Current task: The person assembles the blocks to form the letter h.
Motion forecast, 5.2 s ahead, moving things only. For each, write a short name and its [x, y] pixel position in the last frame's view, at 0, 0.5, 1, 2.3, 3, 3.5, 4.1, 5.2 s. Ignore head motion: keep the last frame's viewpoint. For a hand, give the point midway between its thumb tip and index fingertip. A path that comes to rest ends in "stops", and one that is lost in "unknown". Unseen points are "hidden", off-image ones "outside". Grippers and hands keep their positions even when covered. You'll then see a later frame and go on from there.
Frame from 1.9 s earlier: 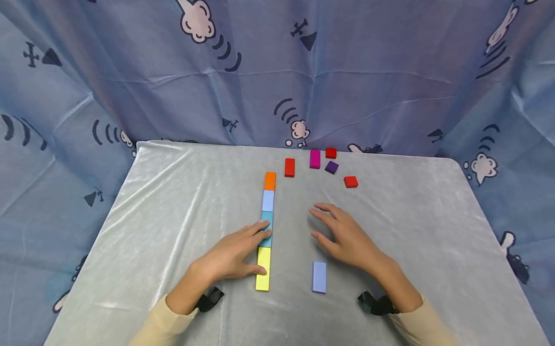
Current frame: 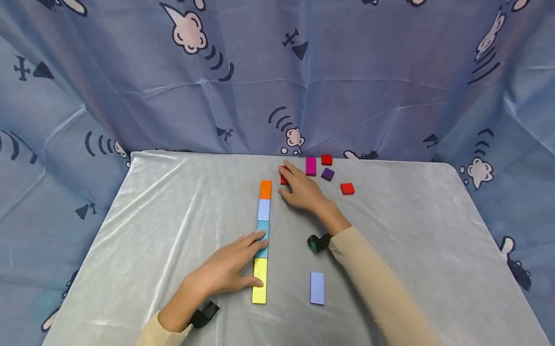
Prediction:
long red block: [284, 176] [286, 179] [289, 183] [289, 184] [294, 203] [304, 221] [310, 243] [315, 254]
right hand: [288, 178] [292, 179] [295, 183] [295, 184] [299, 204] [309, 222] [315, 244] [319, 256]

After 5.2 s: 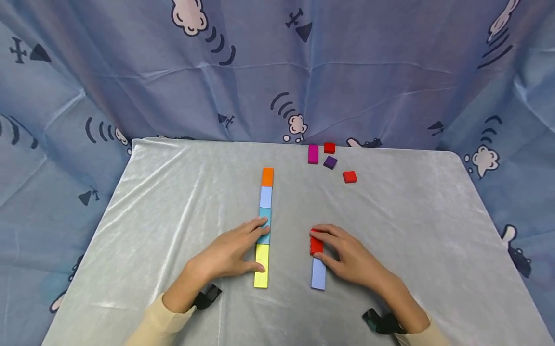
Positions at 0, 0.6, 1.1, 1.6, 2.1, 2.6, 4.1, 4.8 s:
right hand: [321, 244] [326, 245] [332, 250] [325, 264] [322, 265] [322, 263] [322, 270] [324, 270]

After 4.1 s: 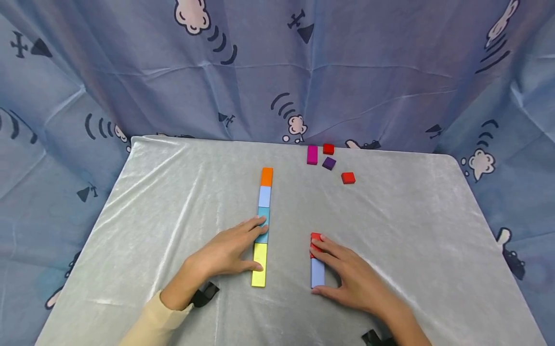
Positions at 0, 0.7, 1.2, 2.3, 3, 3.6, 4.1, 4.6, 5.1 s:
small red square block: [348, 178] [348, 178] [348, 178] [348, 178] [347, 177] [346, 180] [343, 182] [331, 193] [325, 211]
right hand: [320, 270] [322, 269] [330, 251] [361, 183] [353, 178] [353, 180] [349, 182] [338, 193] [332, 214]

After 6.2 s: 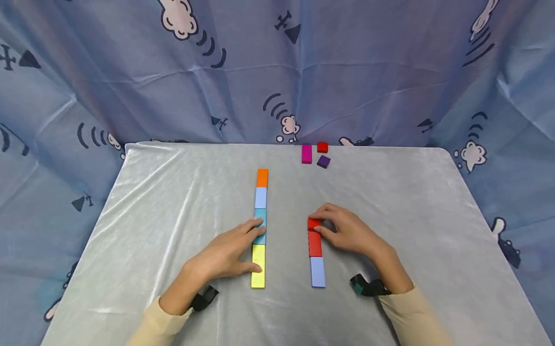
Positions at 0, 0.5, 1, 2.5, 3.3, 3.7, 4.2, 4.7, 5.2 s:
left hand: [274, 247] [273, 247] [272, 247] [272, 247] [270, 247] [271, 247] [270, 249] [276, 231] [292, 199]
right hand: [323, 223] [322, 224] [321, 224] [322, 244] [319, 252] stops

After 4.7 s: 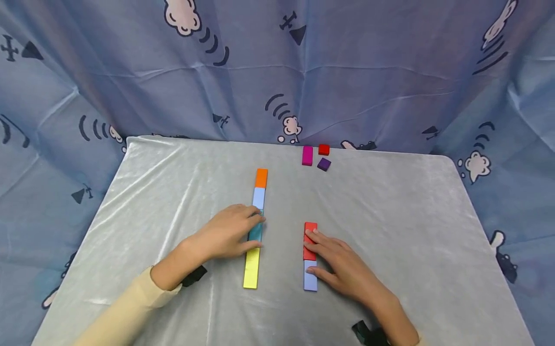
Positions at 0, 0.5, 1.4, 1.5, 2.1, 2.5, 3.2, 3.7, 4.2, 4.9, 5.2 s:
magenta block: [307, 156] [307, 156] [307, 156] [307, 156] [308, 160] [308, 161] [300, 163] [299, 166] [294, 175] [286, 200] [286, 207]
left hand: [273, 233] [290, 202] [311, 178] [313, 174] [318, 162] [316, 161] [306, 162] [307, 165] [302, 178] [299, 203] [301, 208]

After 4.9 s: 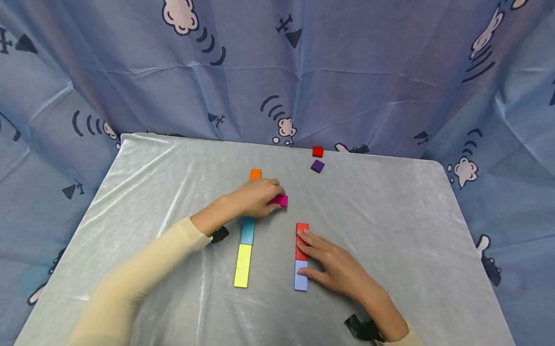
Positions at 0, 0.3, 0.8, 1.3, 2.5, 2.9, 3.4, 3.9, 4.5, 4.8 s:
magenta block: [279, 200] [280, 207] [275, 211] [272, 212] stops
left hand: [292, 203] [294, 208] [287, 212] [284, 213] [288, 210] [291, 201] [302, 198] [316, 182] [329, 170] [333, 172]

